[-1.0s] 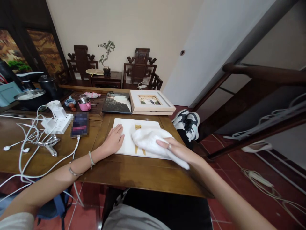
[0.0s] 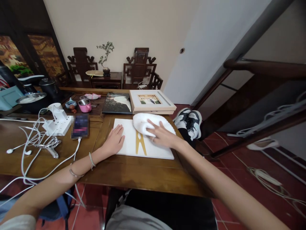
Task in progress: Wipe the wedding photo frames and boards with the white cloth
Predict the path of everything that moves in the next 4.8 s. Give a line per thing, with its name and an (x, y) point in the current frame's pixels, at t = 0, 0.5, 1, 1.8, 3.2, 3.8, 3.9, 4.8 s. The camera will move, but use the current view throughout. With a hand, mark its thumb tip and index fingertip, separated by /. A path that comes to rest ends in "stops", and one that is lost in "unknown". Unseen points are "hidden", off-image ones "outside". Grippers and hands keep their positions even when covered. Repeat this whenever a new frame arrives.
white fluffy cloth: (152, 127) (160, 153) (150, 121) (148, 124) (146, 140) (133, 120) (143, 122) (155, 124)
right hand: (153, 138)/(144, 135) (169, 178)/(148, 174) (151, 130)/(139, 126) (142, 132)/(134, 127) (149, 156)/(136, 151) (129, 124)/(123, 123) (139, 124)/(133, 123) (150, 133)/(141, 128)

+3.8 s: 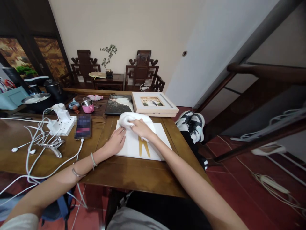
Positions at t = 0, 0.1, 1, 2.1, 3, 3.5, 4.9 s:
white fluffy cloth: (135, 121) (146, 123) (158, 126) (150, 144) (176, 159) (162, 123) (147, 127)
right hand: (132, 125)/(126, 125) (142, 126)/(136, 125) (153, 135)/(143, 130) (159, 165)/(142, 164) (186, 185)/(166, 179) (161, 131)/(151, 128) (141, 138)/(133, 133)

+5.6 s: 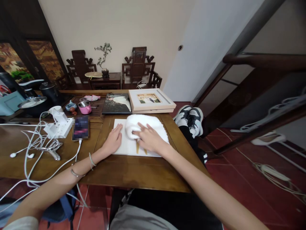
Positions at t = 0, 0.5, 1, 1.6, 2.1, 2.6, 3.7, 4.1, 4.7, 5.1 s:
white fluffy cloth: (145, 128) (143, 143) (128, 120) (171, 153) (149, 122) (157, 130) (152, 123) (161, 153) (149, 125) (154, 143)
right hand: (139, 139)/(132, 134) (142, 158)/(133, 157) (123, 123)/(118, 124) (178, 170)/(164, 167) (145, 133)/(136, 129) (169, 145)/(149, 142) (156, 134)/(142, 131) (178, 177)/(152, 173) (153, 136)/(138, 132) (161, 162)/(141, 157)

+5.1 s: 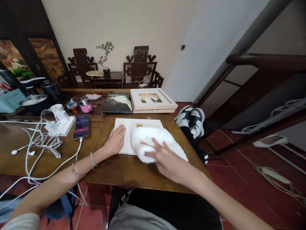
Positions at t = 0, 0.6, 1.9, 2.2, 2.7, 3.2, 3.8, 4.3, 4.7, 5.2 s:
white fluffy cloth: (155, 143) (148, 147) (133, 118) (142, 117) (175, 156) (153, 122) (163, 126) (141, 143) (172, 138) (159, 137)
right hand: (162, 162)/(142, 156) (149, 168)/(134, 163) (129, 125)/(123, 125) (141, 120)/(134, 120) (185, 175)/(166, 174) (150, 130)/(140, 127) (159, 135)/(149, 130) (151, 162)/(132, 162) (177, 156)/(161, 148) (164, 161)/(152, 159)

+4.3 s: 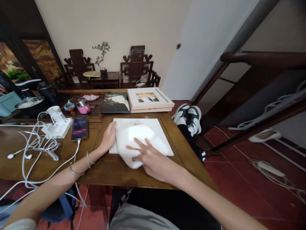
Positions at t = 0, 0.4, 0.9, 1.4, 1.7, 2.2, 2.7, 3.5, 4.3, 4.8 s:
white fluffy cloth: (139, 143) (169, 137) (156, 136) (230, 146) (194, 163) (171, 138) (163, 147) stops
white wedding photo board with couple portrait and yellow stand: (140, 135) (140, 134) (139, 134) (176, 126) (151, 149) (125, 110) (118, 96) (115, 91) (107, 107) (112, 105)
dark wedding photo board with bride in white gown: (116, 103) (116, 103) (116, 103) (116, 103) (116, 103) (116, 103) (116, 103) hidden (114, 145) (115, 148)
right hand: (149, 162)/(130, 162) (174, 155)/(158, 147) (161, 160)/(150, 158) (184, 142)/(189, 145) (171, 128)/(159, 138) (169, 157)/(166, 158) (136, 106)/(125, 97) (136, 101)/(125, 93) (119, 113)/(112, 109) (118, 115)/(116, 109)

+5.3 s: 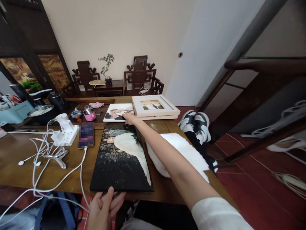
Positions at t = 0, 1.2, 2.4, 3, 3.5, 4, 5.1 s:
white fluffy cloth: (176, 155) (177, 153) hidden (172, 140) (167, 133) (150, 139) (167, 129)
dark wedding photo board with bride in white gown: (123, 157) (124, 144) (150, 154) (146, 144) stops
left hand: (119, 187)/(110, 188) (110, 167)/(107, 174) (119, 146)/(117, 148) (127, 143)/(121, 132) (128, 140)/(122, 130) (125, 137)/(125, 131) (124, 137)/(126, 131)

